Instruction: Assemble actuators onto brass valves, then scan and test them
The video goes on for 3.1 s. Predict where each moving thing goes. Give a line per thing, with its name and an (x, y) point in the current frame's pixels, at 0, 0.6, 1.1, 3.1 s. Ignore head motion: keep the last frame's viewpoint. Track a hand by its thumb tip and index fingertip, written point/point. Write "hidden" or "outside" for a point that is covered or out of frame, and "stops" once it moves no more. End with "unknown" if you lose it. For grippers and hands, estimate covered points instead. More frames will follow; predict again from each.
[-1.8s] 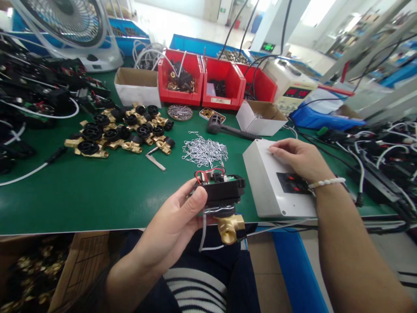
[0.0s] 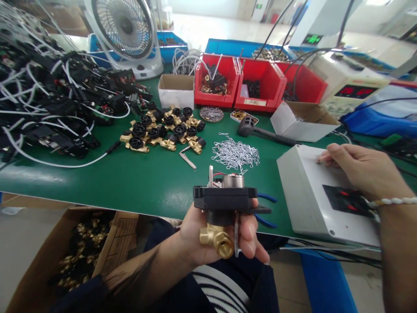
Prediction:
black actuator with brass valve attached: (223, 210) (226, 213) (226, 213) (236, 216)
left hand: (228, 192)/(258, 202) (228, 194)/(260, 205) (230, 194)/(262, 207) (243, 195)/(269, 215)
right hand: (319, 144)/(320, 160) (314, 153)/(317, 158) (317, 144)/(319, 160) (259, 265)/(245, 207)

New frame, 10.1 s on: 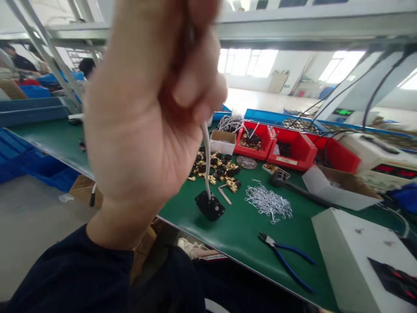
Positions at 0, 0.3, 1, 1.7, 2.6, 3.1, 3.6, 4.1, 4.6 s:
black actuator with white cable: hidden (238, 198) (244, 199) (220, 189) (287, 244) (281, 249) (297, 261) (298, 265) (304, 269)
white test cable with black connector: hidden outside outside hidden (319, 294) (319, 294) (319, 294) (319, 294) hidden

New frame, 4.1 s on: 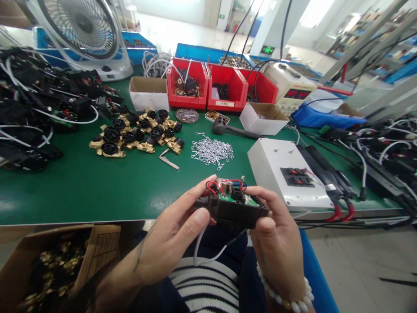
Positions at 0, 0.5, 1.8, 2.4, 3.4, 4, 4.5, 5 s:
black actuator with white cable: (231, 205) (237, 206) (239, 210) (236, 210) (213, 214) (185, 229) (185, 225) (183, 221)
left hand: (206, 210)/(214, 177) (203, 210)/(218, 181) (205, 214)/(215, 185) (212, 226)/(212, 200) (192, 196)/(220, 199) (175, 180)/(205, 215) (191, 184)/(202, 205) unknown
right hand: (263, 215)/(246, 190) (277, 214)/(247, 191) (267, 196)/(248, 195) (260, 192)/(240, 201) (230, 219)/(223, 195) (204, 242)/(194, 216) (201, 243)/(191, 220) (208, 238)/(194, 214)

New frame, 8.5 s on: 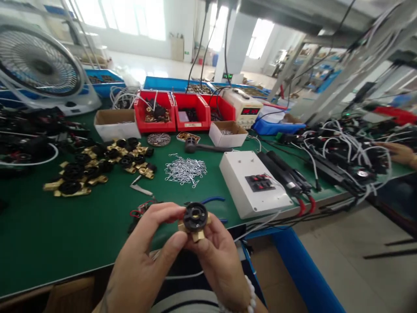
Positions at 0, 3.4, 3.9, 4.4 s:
blue-handled cutting pliers: (214, 205) hidden hidden (255, 248)

